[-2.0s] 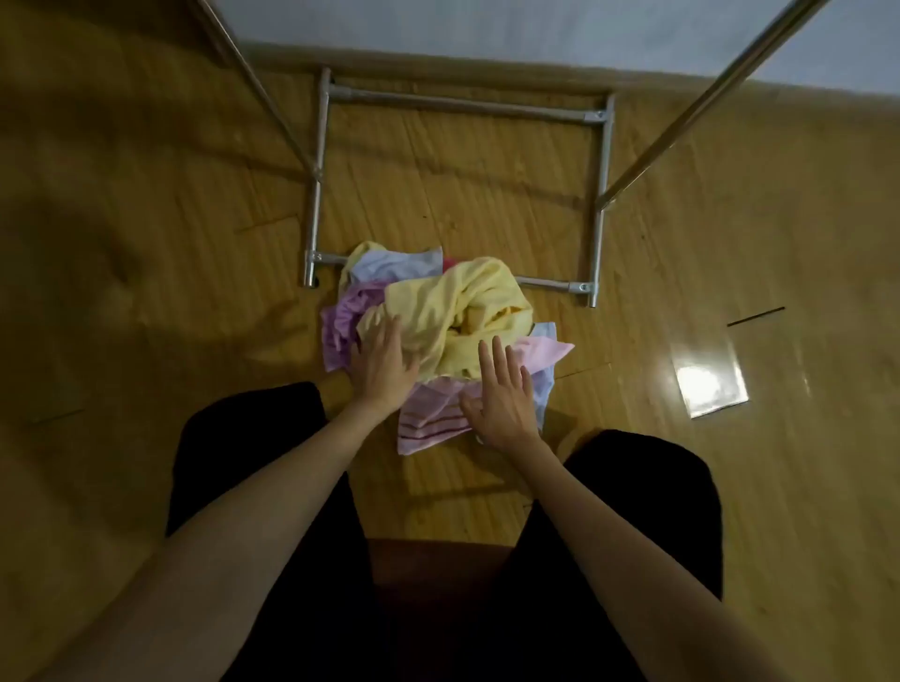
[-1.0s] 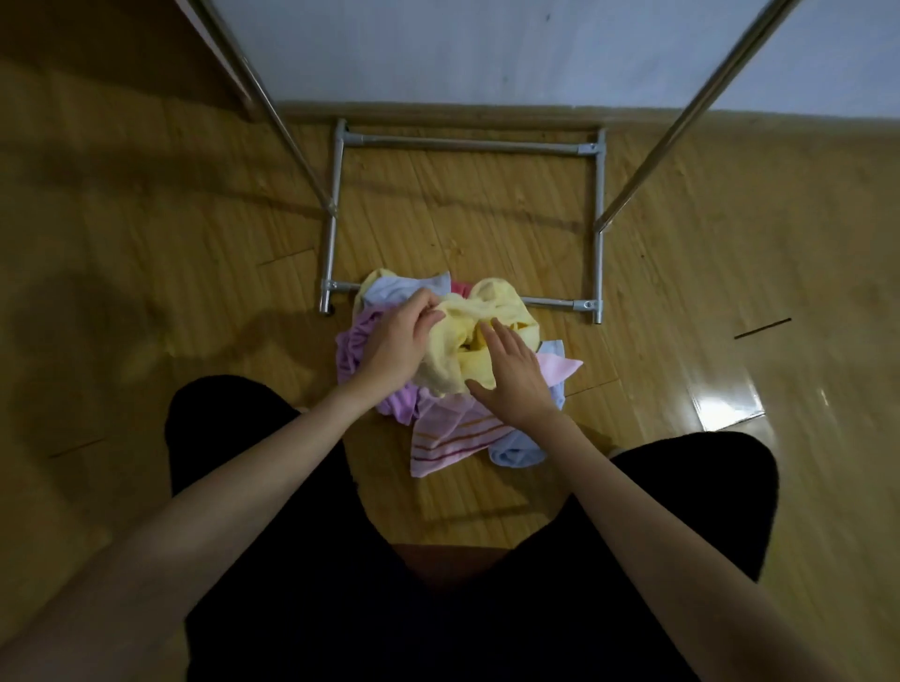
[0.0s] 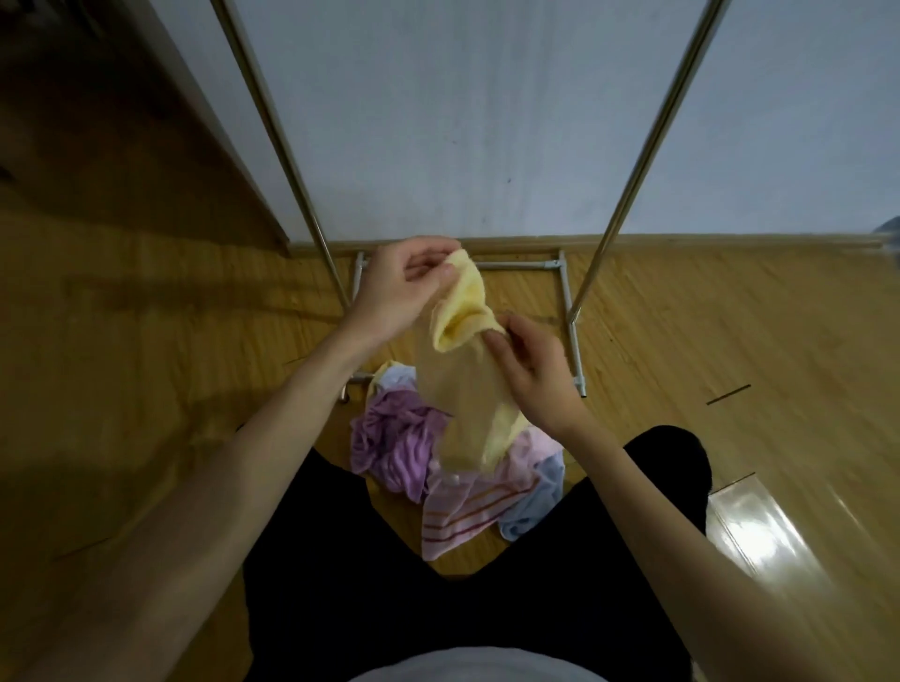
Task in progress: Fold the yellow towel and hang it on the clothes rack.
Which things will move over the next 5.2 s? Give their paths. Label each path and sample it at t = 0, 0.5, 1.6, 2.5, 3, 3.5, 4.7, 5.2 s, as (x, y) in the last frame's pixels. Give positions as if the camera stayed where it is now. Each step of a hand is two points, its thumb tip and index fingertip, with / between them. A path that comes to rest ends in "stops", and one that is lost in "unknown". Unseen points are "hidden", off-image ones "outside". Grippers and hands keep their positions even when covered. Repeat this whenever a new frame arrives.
yellow towel: (467, 366) (490, 370) (487, 387) (463, 382) (438, 391) (441, 399) (431, 396) (420, 391)
left hand: (451, 267)/(457, 245) (453, 389)/(445, 363) (435, 372)/(429, 377) (463, 273)/(460, 296) (453, 290)/(437, 298) (389, 294)/(393, 320) (390, 261)/(410, 269) (374, 257)/(393, 266)
right hand: (487, 330)/(491, 351) (510, 282)/(513, 315) (542, 295)/(534, 330) (480, 362)/(500, 372) (548, 337)/(543, 335) (527, 334)/(533, 330) (454, 396)/(436, 390) (430, 393)/(456, 414)

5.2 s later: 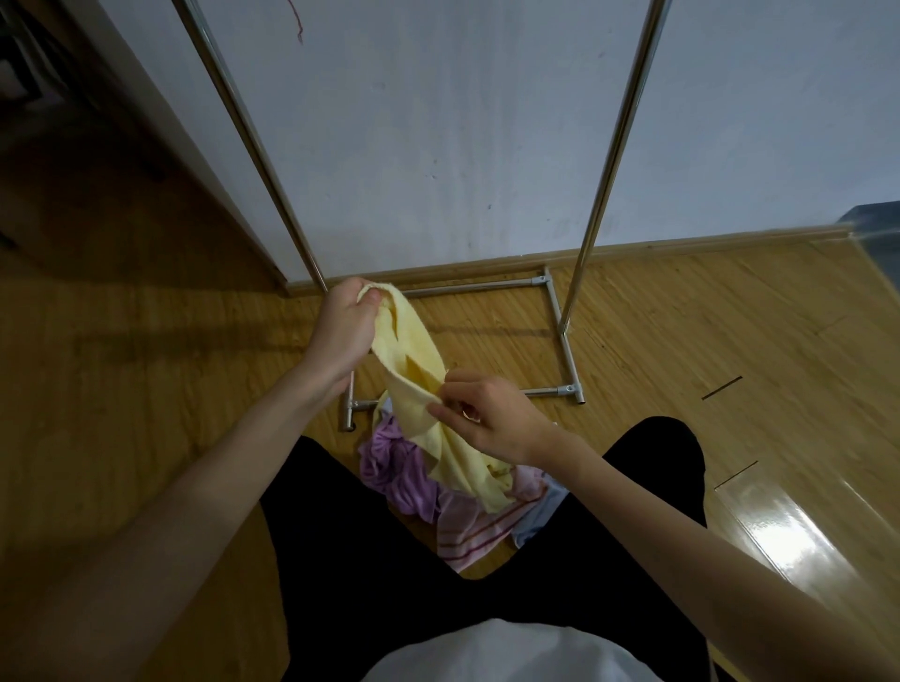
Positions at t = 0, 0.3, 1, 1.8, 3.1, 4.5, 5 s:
yellow towel: (422, 398) (422, 399) (453, 362) (458, 375) (468, 400) (496, 398) (485, 343)
left hand: (372, 284)/(389, 290) (357, 316)/(367, 323) (356, 274)/(358, 284) (379, 322)/(447, 301) (471, 312)/(467, 277) (498, 298)/(472, 266) (450, 291)/(441, 242)
right hand: (431, 400)/(456, 417) (471, 376)/(491, 394) (526, 270)/(529, 244) (517, 246)/(505, 235) (480, 321)/(475, 292) (530, 317)/(525, 274) (491, 165)/(480, 167)

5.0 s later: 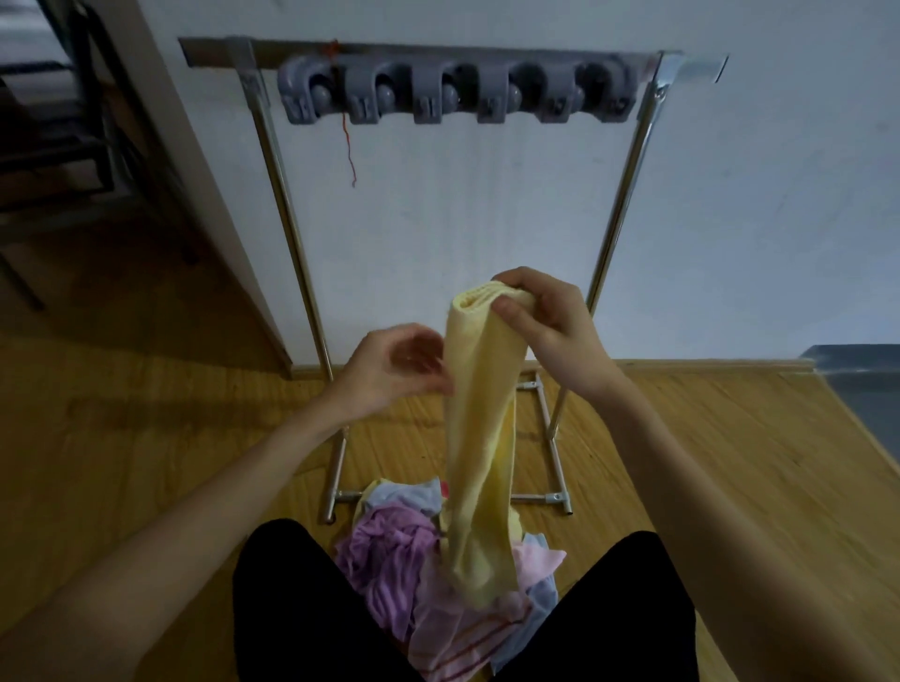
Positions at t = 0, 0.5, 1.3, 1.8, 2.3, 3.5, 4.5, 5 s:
yellow towel: (480, 436) (474, 402) (476, 407) (421, 434) (435, 447) (544, 273) (600, 192) (646, 179)
left hand: (453, 389)/(449, 349) (449, 456)/(455, 418) (445, 392)/(427, 407) (468, 404)/(445, 414) (452, 409)/(430, 420) (473, 267)/(499, 246) (595, 111)/(606, 93) (594, 126)/(605, 97)
right hand: (493, 298)/(485, 298) (503, 252)/(492, 260) (590, 381)/(587, 383) (472, 469)/(460, 408) (455, 427)/(451, 427) (625, 288)/(572, 277) (737, 103)/(711, 107) (712, 139)/(690, 132)

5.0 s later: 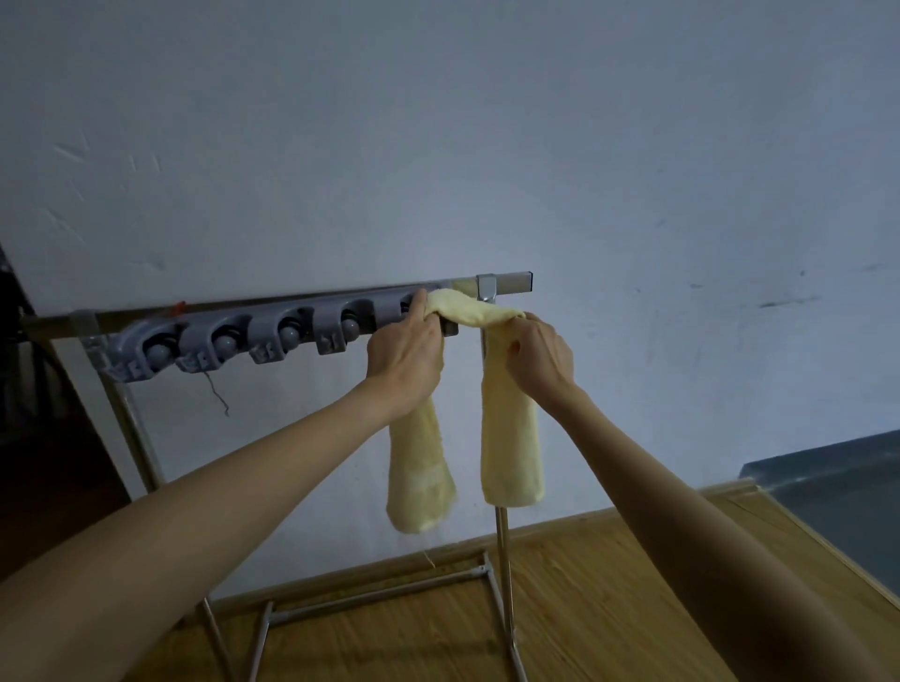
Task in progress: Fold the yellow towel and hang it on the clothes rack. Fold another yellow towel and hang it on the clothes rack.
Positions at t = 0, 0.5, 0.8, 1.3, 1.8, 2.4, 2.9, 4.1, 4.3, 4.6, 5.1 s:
yellow towel: (485, 380) (462, 441) (456, 444) (436, 436) (429, 429) (432, 449) (399, 471) stops
left hand: (418, 349)/(425, 323) (422, 384)/(434, 360) (444, 415)/(419, 379) (463, 499)/(431, 481) (424, 505)/(413, 506) (441, 535)/(443, 520) outside/(395, 617) outside outside outside outside
right hand: (528, 343)/(512, 336) (521, 409)/(485, 391) (504, 425)/(481, 401) (490, 447)/(490, 407) (475, 485)/(486, 482) (480, 521)/(479, 507) (478, 660)/(476, 607) outside outside outside outside

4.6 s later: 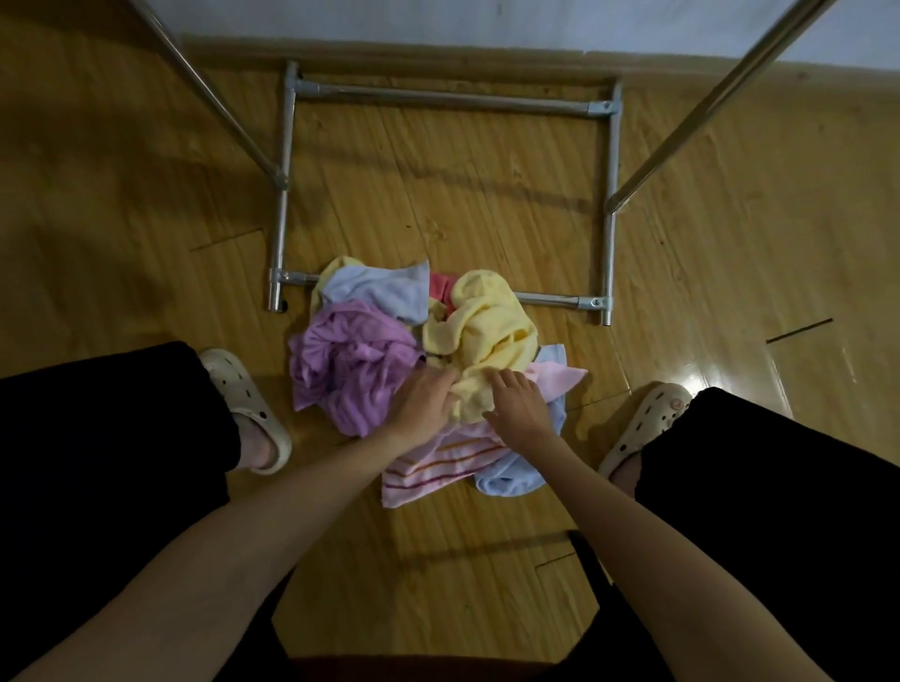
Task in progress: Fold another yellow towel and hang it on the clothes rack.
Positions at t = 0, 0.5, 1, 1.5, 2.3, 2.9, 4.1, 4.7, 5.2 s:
yellow towel with label: (478, 346) (458, 388) (447, 445) (413, 557) outside (502, 589) (468, 542) (446, 674) (432, 657)
left hand: (453, 402)/(452, 392) (413, 361)/(409, 358) (523, 369)/(502, 358) unknown
right hand: (487, 412)/(490, 375) (513, 378)/(519, 376) (584, 428)/(600, 379) unknown

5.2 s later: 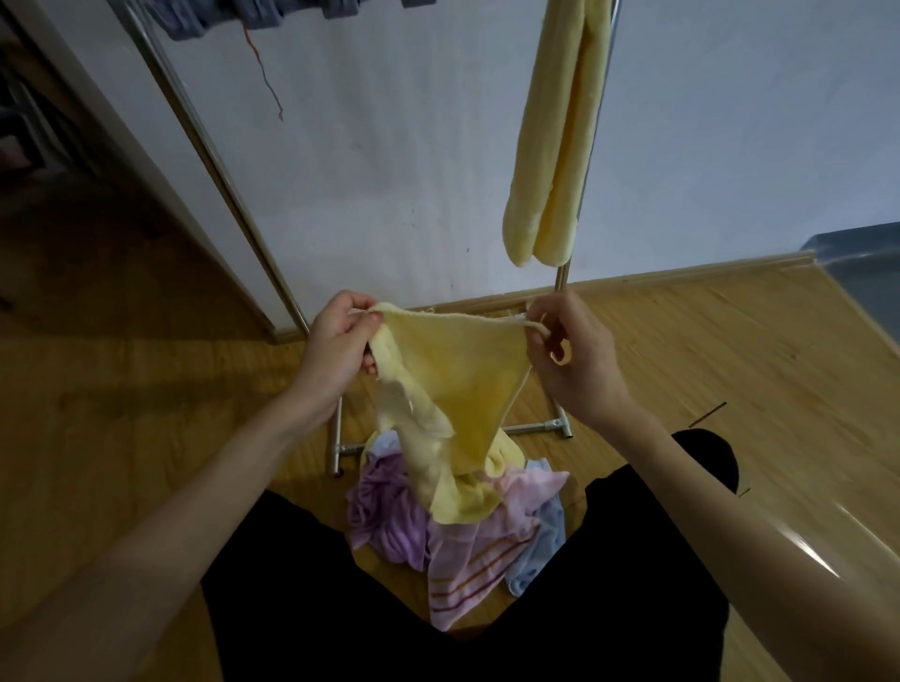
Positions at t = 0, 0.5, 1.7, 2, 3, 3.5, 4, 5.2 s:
yellow towel with label: (447, 401) (428, 406) (417, 425) (420, 387) (421, 341) (426, 366) (420, 372) (434, 357)
left hand: (375, 312)/(382, 309) (365, 289)/(368, 281) (335, 377)/(327, 372) (323, 302)/(312, 294) (353, 268)/(412, 253) (387, 308)/(400, 252) (397, 314)/(411, 266) (422, 255)/(413, 239)
right hand: (535, 328)/(531, 322) (460, 396)/(447, 396) (465, 357)/(459, 350) (474, 271)/(457, 265) (479, 195)/(464, 186) (435, 275)/(423, 260) (407, 324)/(396, 289) (471, 266)/(446, 219)

